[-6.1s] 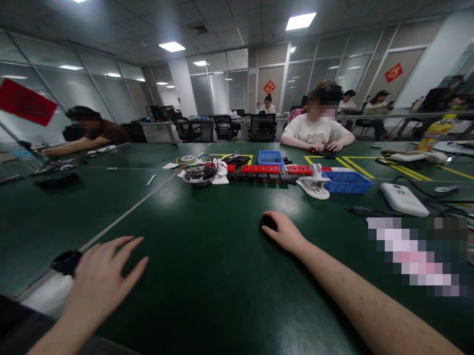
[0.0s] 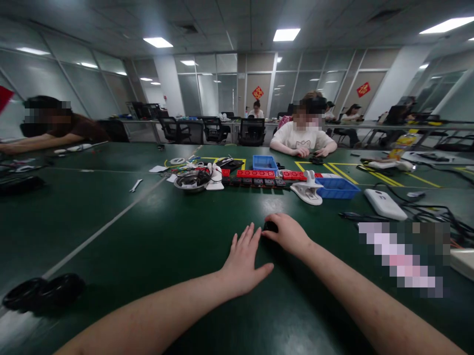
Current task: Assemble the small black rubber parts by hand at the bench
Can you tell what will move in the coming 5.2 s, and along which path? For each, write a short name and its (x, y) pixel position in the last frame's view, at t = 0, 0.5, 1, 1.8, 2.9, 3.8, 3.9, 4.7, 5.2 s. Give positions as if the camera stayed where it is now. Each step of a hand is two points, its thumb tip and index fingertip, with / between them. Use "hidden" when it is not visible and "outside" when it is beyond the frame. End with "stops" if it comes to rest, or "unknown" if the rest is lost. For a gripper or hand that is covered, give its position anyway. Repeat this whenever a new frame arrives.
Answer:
black rubber ring part: (271, 228) (264, 232) (262, 237) (264, 237) (264, 238) (259, 241) stops
left hand: (269, 266)/(259, 229) (268, 244)/(260, 231) (262, 250)/(259, 240) (272, 260)/(263, 232) (269, 258)/(265, 232) (261, 259)/(266, 238) (261, 260)/(266, 236) (268, 260)/(264, 239) (262, 262)/(270, 240)
right hand: (265, 233)/(265, 224) (259, 231)/(260, 224) (267, 239)/(257, 235) (257, 236)/(263, 231) (260, 237)/(260, 229) (267, 248)/(259, 253) (267, 250)/(259, 257) (257, 239)/(262, 236) (267, 248)/(260, 253)

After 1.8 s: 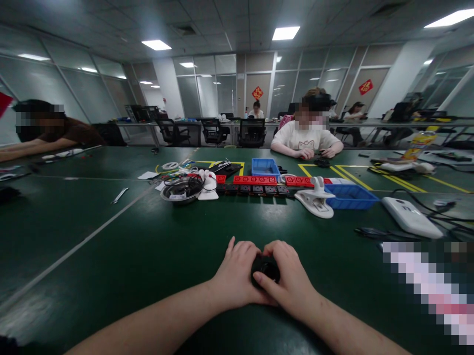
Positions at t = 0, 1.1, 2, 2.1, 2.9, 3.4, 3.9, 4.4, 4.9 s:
left hand: (275, 303)/(264, 260) (272, 300)/(266, 260) (261, 299)/(268, 268) (261, 302)/(268, 265) (270, 302)/(265, 270) (262, 306)/(273, 272) (269, 313)/(268, 263) (263, 296)/(267, 269) (269, 305)/(271, 256)
right hand: (255, 270)/(263, 262) (259, 278)/(258, 263) (268, 292)/(257, 301) (269, 297)/(257, 310) (255, 274)/(262, 270) (268, 295)/(258, 303) (256, 280)/(256, 268) (269, 282)/(256, 280) (262, 276)/(256, 266)

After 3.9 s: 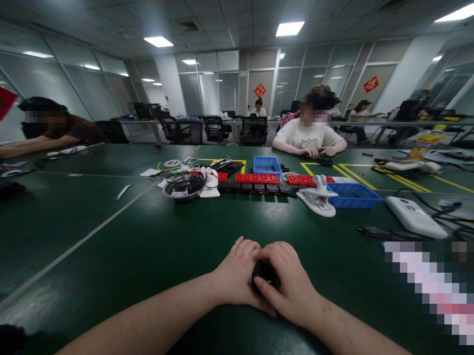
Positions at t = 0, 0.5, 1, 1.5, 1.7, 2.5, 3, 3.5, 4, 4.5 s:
left hand: (269, 309)/(268, 260) (264, 292)/(267, 266) (269, 301)/(272, 254) (266, 291)/(265, 265) (264, 291)/(263, 271) (275, 299)/(265, 261) (264, 295)/(269, 262) (275, 308)/(269, 257) (265, 295)/(267, 268) (265, 300)/(271, 261)
right hand: (257, 276)/(256, 265) (269, 279)/(256, 277) (262, 273)/(256, 262) (263, 269)/(259, 264) (270, 280)/(259, 281) (258, 269)/(261, 264) (270, 285)/(256, 286) (258, 274)/(259, 262) (265, 278)/(256, 278) (260, 285)/(251, 273)

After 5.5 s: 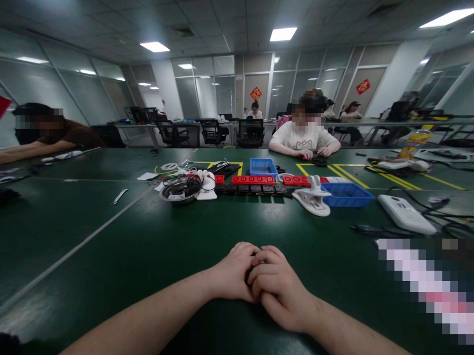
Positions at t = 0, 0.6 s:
right hand: (264, 292)/(258, 304) (251, 271)/(260, 269)

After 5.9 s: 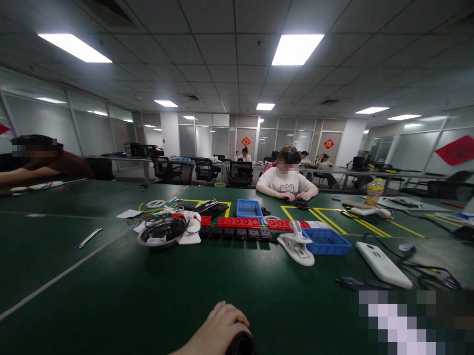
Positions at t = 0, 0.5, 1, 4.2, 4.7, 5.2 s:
left hand: outside/(251, 342) outside/(252, 341) outside/(239, 337) unknown

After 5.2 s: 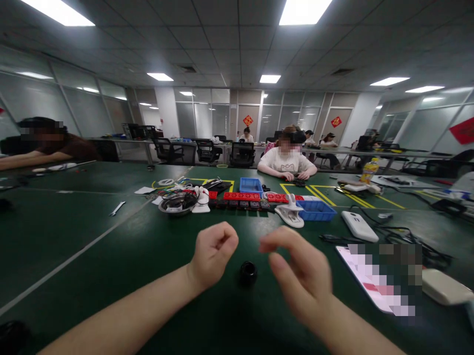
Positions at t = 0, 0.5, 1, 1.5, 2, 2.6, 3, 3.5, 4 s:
black rubber ring part: (247, 273) (248, 279) (246, 288) (248, 289) (246, 293) (246, 295) (248, 291) (245, 292) (246, 297)
left hand: (236, 245)/(233, 246) (247, 289)/(240, 269) (243, 304)/(247, 281) (248, 315)/(247, 263) (245, 303)/(247, 280) (246, 311)/(252, 270) (253, 319)/(245, 271) (242, 307)/(247, 281) (247, 317)/(251, 276)
right hand: (263, 253)/(257, 242) (243, 268)/(245, 262) (249, 274)/(235, 274) (243, 284)/(242, 265) (245, 286)/(240, 278) (243, 297)/(232, 277) (236, 286)/(241, 271) (244, 288)/(234, 279) (243, 299)/(231, 282)

